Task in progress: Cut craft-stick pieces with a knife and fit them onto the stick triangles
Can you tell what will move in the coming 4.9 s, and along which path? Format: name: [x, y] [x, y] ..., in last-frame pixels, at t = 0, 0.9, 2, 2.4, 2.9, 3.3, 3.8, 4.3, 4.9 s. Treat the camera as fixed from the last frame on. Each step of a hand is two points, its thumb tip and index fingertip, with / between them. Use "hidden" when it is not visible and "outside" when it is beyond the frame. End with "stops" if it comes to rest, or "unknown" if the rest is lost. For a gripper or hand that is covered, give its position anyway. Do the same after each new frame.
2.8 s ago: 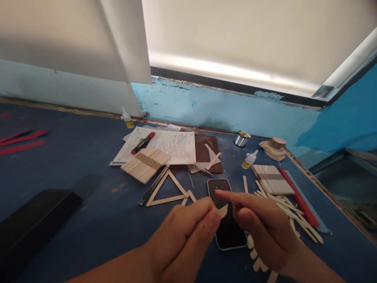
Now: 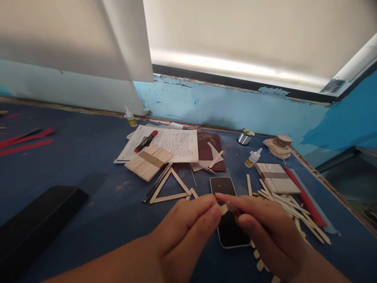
short wooden craft-stick piece: [223, 209] [226, 219] [226, 212] [226, 210] [228, 209] [226, 202] [224, 196] [217, 188] [222, 196]
small craft knife: [232, 208] [235, 191] [256, 165] [242, 199] [247, 187] [243, 196] [241, 192] [226, 195] [225, 201]
left hand: [212, 215]/[219, 202] [213, 230]/[224, 213] unknown
right hand: [238, 223]/[221, 199] [241, 196]/[226, 180] [256, 171]/[240, 164] [231, 209]/[228, 210] [233, 199]/[236, 210] [228, 203]/[227, 203] [249, 190]/[229, 183] [233, 205]/[219, 186] [233, 214]/[219, 191]

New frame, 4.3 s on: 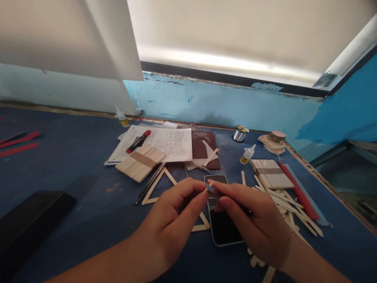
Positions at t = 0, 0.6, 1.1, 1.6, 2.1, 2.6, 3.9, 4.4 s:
short wooden craft-stick piece: [207, 187] [211, 195] [223, 232] [210, 199] [212, 203] [231, 268] [212, 202] [197, 192]
small craft knife: [216, 194] [214, 200] [221, 184] [216, 205] [215, 210] [229, 174] [215, 211] [239, 162]
left hand: [210, 194]/[220, 194] [211, 200]/[213, 227] [218, 221]/[201, 259] [210, 201]/[201, 233] [212, 206]/[200, 238] [218, 236]/[190, 270] [212, 210]/[194, 245] [195, 205]/[174, 250]
right hand: [224, 204]/[209, 185] [223, 213]/[208, 190] [229, 194]/[217, 181] [223, 219]/[207, 198] [221, 222]/[204, 199] [231, 182]/[220, 171] [220, 224]/[204, 201] [239, 172]/[228, 161]

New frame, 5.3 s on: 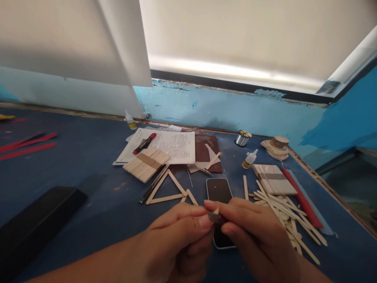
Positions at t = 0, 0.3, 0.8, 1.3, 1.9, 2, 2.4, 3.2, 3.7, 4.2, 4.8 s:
short wooden craft-stick piece: [216, 212] [217, 219] [214, 207] [234, 277] [215, 208] [215, 206] [212, 197] [188, 196] [178, 196] [181, 200] [189, 212]
small craft knife: [217, 219] [240, 167] [217, 215] [230, 176] [229, 196] [228, 197] [216, 203] [215, 191] [212, 194] stops
left hand: [217, 216]/[192, 250] [216, 226]/[191, 260] [214, 210]/[195, 239] [231, 253]/[193, 280] [214, 209]/[218, 239] [213, 208]/[216, 236] [212, 200]/[215, 228] [192, 196]/[198, 210] [184, 209]/[172, 218] [181, 211]/[173, 220] [184, 219]/[173, 227]
right hand: [222, 233]/[205, 207] [238, 180]/[228, 168] [224, 226]/[207, 205] [232, 185]/[221, 175] [230, 198]/[216, 192] [231, 201]/[215, 194] [223, 216]/[207, 193] [221, 200]/[211, 188] [219, 202]/[209, 190] [218, 204]/[207, 191] [216, 206]/[206, 193]

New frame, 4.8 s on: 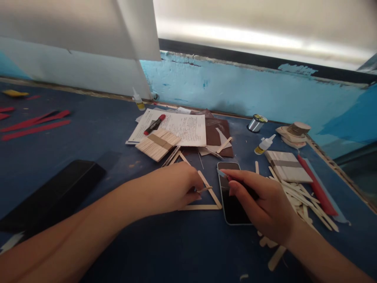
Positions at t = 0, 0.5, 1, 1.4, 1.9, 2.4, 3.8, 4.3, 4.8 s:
short wooden craft-stick piece: [203, 190] [205, 188] [205, 188] [206, 188] [215, 184] [201, 177] [209, 165] [232, 177] [223, 172]
small craft knife: [226, 177] [241, 171] [246, 179] [248, 177] [250, 178] [238, 173] [234, 175] [239, 177] [230, 170]
left hand: [198, 196]/[188, 202] [199, 195]/[190, 203] [201, 194]/[190, 203] [201, 195]/[190, 203] [218, 193]/[212, 200] [202, 187]/[186, 192] [229, 177]/[224, 171] [232, 184]/[230, 185] [228, 175]/[225, 180]
right hand: [232, 186]/[221, 173] [234, 181]/[246, 184] [231, 196]/[245, 187] [234, 191]/[247, 186] [238, 184]/[253, 193] [237, 175]/[249, 188] [234, 178]/[233, 180] [233, 181]/[231, 189] [237, 181]/[222, 176]

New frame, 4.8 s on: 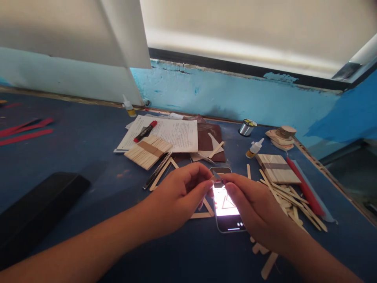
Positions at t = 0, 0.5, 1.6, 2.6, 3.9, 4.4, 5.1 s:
short wooden craft-stick piece: [212, 179] [211, 180] [220, 178] [220, 182] [226, 186] [224, 180] [226, 181]
small craft knife: [219, 177] [217, 184] [220, 182] [222, 185] [228, 190] [225, 182] [225, 184]
left hand: [216, 183]/[214, 187] [218, 181]/[216, 200] [220, 184]/[224, 191] [227, 187]/[226, 201] [229, 194]/[242, 194] [221, 188]/[224, 203] [230, 189]/[235, 204]
right hand: [226, 188]/[212, 183] [224, 193]/[210, 189] [227, 191]/[213, 180] [230, 194]/[215, 189] [233, 201]/[215, 184] [231, 193]/[219, 179] [233, 194]/[216, 182]

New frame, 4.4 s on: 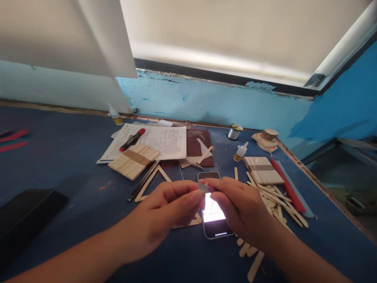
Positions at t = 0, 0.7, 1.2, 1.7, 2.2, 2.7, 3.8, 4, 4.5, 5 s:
short wooden craft-stick piece: [204, 186] [205, 187] [205, 187] [202, 191] [203, 189] [202, 188] [202, 192] [202, 192] [201, 198] [205, 199]
small craft knife: [206, 189] [206, 190] [206, 190] [231, 164] [205, 194] [208, 195] [205, 198] [205, 197] [216, 187] [208, 204]
left hand: [201, 194]/[203, 210] [209, 195]/[214, 210] [205, 197]/[208, 212] [201, 201]/[203, 215] [203, 194]/[206, 206] [200, 190]/[202, 215] [202, 194]/[193, 225] [199, 199]/[187, 234] [199, 197]/[186, 235] [202, 203]/[197, 242]
right hand: [212, 199]/[200, 185] [213, 200]/[197, 188] [213, 197]/[201, 188] [235, 167]/[221, 165] [213, 204]/[198, 192] [214, 205]/[200, 187] [212, 209]/[197, 193] [213, 199]/[200, 186] [218, 192]/[204, 182] [214, 214]/[195, 190]

